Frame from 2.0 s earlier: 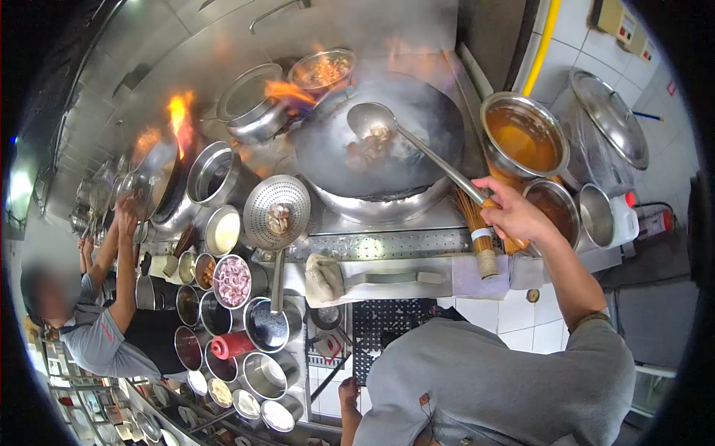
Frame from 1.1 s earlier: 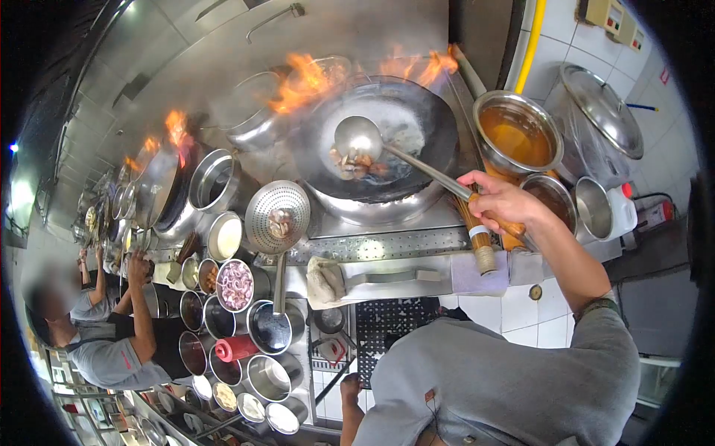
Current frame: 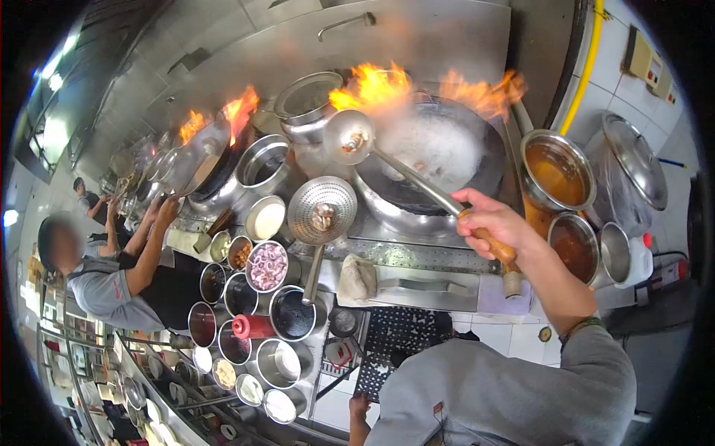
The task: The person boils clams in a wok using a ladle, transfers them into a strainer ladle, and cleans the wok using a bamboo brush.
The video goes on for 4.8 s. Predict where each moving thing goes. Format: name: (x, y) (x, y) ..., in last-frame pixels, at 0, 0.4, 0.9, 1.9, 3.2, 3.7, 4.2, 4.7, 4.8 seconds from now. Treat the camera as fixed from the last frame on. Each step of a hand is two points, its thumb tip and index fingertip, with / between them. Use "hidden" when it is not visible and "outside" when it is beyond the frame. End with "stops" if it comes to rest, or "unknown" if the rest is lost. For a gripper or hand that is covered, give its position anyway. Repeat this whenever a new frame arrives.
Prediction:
long steel ladle with wooden handle: (416, 180) (425, 161) (471, 192) (465, 189) (476, 147) (465, 188) (468, 192) (470, 184) (466, 179)
left hand: (365, 391)/(369, 393) (361, 397)/(365, 398) (363, 386)/(367, 389) (366, 387)/(367, 389) (384, 409)/(384, 410) (354, 380)/(356, 379) (372, 391)/(376, 395) (366, 382)/(370, 385) (367, 385)/(369, 389)
right hand: (464, 222)/(450, 201) (465, 222)/(457, 190) (511, 236)/(499, 212) (520, 243)/(505, 216) (496, 189)/(494, 167) (506, 228)/(496, 211) (516, 250)/(506, 225) (515, 231)/(504, 213) (511, 228)/(500, 209)

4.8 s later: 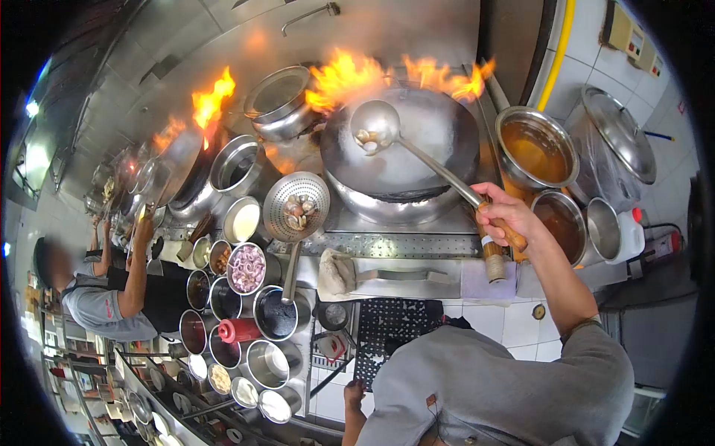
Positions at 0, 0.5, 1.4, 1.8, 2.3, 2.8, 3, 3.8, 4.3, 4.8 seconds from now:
long steel ladle with wooden handle: (432, 164) (353, 167) (440, 173) (437, 172) (437, 169) (440, 175) (439, 174) (350, 186) (334, 207) (345, 203)
left hand: (360, 378)/(363, 381) (358, 382)/(363, 384) (347, 369)/(349, 368) (361, 379)/(365, 381) (355, 375)/(360, 376) (359, 379)/(362, 382) (356, 377)/(360, 380) (356, 380)/(361, 381) (358, 372)/(357, 374) (303, 272)/(298, 266)
right hand: (484, 212)/(472, 192) (401, 224)/(391, 193) (487, 218)/(475, 197) (488, 226)/(477, 202) (492, 221)/(479, 195) (494, 226)/(481, 203) (495, 221)/(483, 201) (407, 238)/(391, 208) (385, 251)/(371, 223) (406, 257)/(393, 228)

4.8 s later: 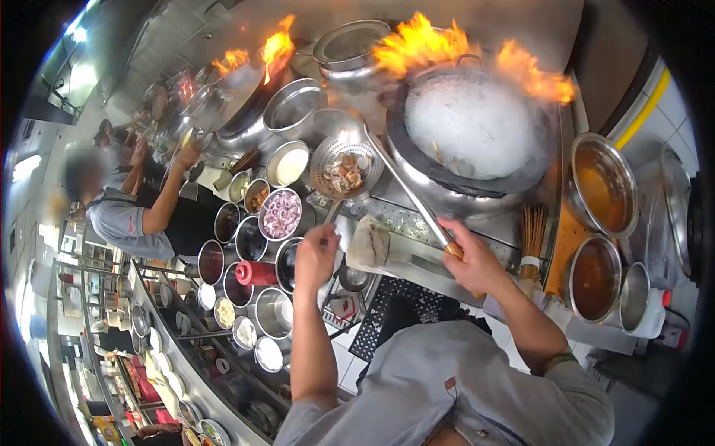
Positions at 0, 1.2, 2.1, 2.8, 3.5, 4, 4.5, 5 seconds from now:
long steel ladle with wooden handle: (400, 181) (525, 147) (516, 183) (491, 169) (487, 164) (544, 209) (507, 83) (522, 173)
left hand: (337, 238)/(333, 230) (442, 193)/(441, 169) (436, 311)/(432, 310) (407, 320)/(406, 315) (389, 327)/(386, 319) (417, 311)/(415, 303) (390, 315)/(386, 308) (406, 317)/(403, 314)
right hand: (445, 257)/(442, 222) (533, 201)/(538, 177) (556, 261)/(549, 230) (536, 255)/(530, 220) (514, 262)/(521, 215) (578, 289)/(573, 255) (511, 128)/(512, 106) (542, 238)/(540, 210)

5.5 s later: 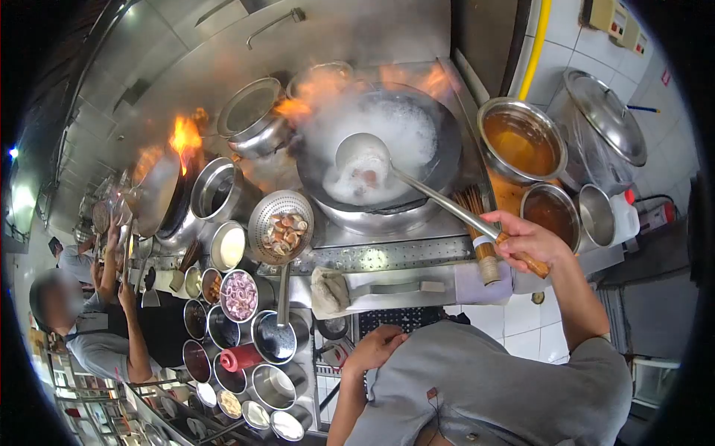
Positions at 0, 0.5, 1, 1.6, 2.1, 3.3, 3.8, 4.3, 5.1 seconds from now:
long steel ladle with wooden handle: (431, 194) (429, 194) (421, 192) (344, 188) (319, 237) (334, 189) (415, 137) (408, 192) (429, 197)
left hand: (406, 339)/(403, 334) (407, 337)/(404, 327) (411, 336)/(405, 324) (391, 349)/(385, 337) (375, 358)/(370, 346) (375, 352)/(370, 338) (302, 241)/(289, 227) (351, 322)/(340, 307) (383, 316)/(375, 300)
right hand: (501, 250)/(482, 223) (505, 258)/(487, 225) (485, 232)/(467, 211) (416, 237)/(398, 207) (372, 279)/(358, 251) (401, 242)/(384, 210) (455, 186)/(447, 153) (460, 217)/(444, 199) (507, 258)/(488, 223)

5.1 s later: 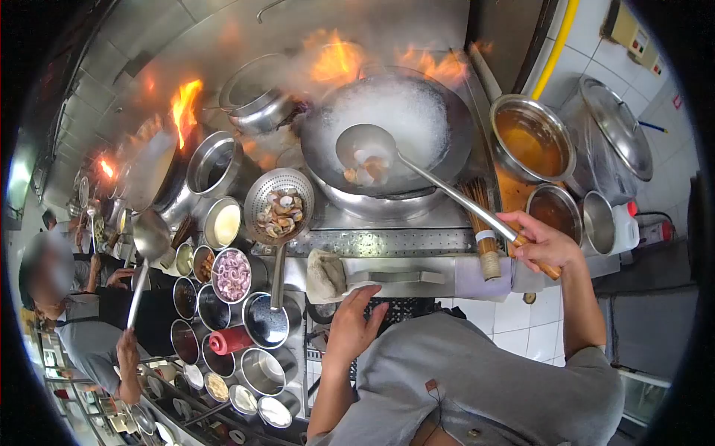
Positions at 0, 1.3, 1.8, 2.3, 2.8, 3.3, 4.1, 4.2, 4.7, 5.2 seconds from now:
long steel ladle with wooden handle: (440, 185) (319, 185) (441, 156) (440, 187) (448, 192) (436, 181) (315, 211) (319, 206) (442, 145) (456, 145)
left hand: (385, 305)/(377, 289) (349, 339)/(340, 324) (361, 330)/(354, 314) (378, 324)/(372, 306) (390, 318)/(383, 299) (395, 321)/(387, 301) (345, 334)/(336, 318) (325, 318)/(318, 306) (280, 208)/(274, 211) (322, 179)/(315, 177)
right hand: (515, 256)/(498, 218) (377, 246)/(365, 210) (478, 203)/(470, 175) (512, 250)/(493, 217) (526, 273)/(509, 231) (503, 228)/(481, 204) (379, 264)/(361, 232) (386, 269)/(368, 230) (484, 251)/(487, 205) (482, 188)/(475, 157)

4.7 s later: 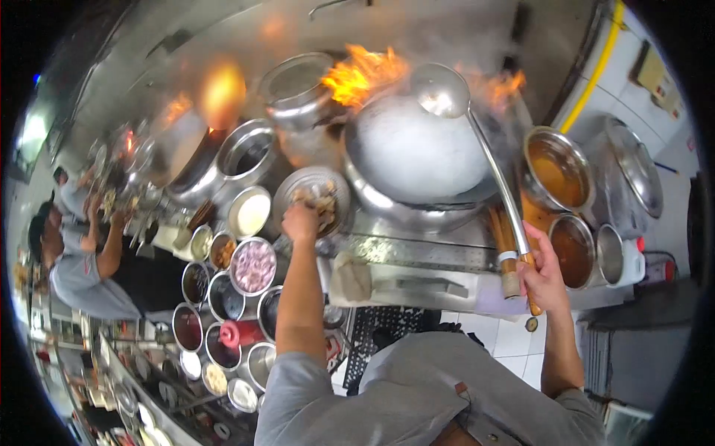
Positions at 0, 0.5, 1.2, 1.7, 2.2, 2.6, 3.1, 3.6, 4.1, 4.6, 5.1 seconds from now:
long steel ladle with wooden handle: (492, 165) (499, 167) (475, 197) (499, 214) (490, 209) (423, 185) (531, 193) (468, 136) (502, 170) (484, 202) (492, 213)
left hand: (313, 205)/(305, 208) (377, 180)/(366, 177) (401, 334)/(393, 325) (366, 365)/(365, 362) (361, 354)/(360, 352) (360, 366)/(359, 369) (363, 381)/(359, 382) (354, 340)/(352, 340) (360, 370)/(359, 377) (362, 340)/(361, 339) (366, 358)/(367, 356)
right hand: (519, 266)/(525, 224) (518, 209)/(514, 180) (542, 243)/(522, 222) (560, 287)/(547, 252) (550, 279)/(535, 244) (476, 256)/(467, 216) (574, 260)/(566, 229) (516, 164)/(506, 164) (519, 214)/(515, 190) (537, 252)/(520, 231) (555, 285)/(541, 250)

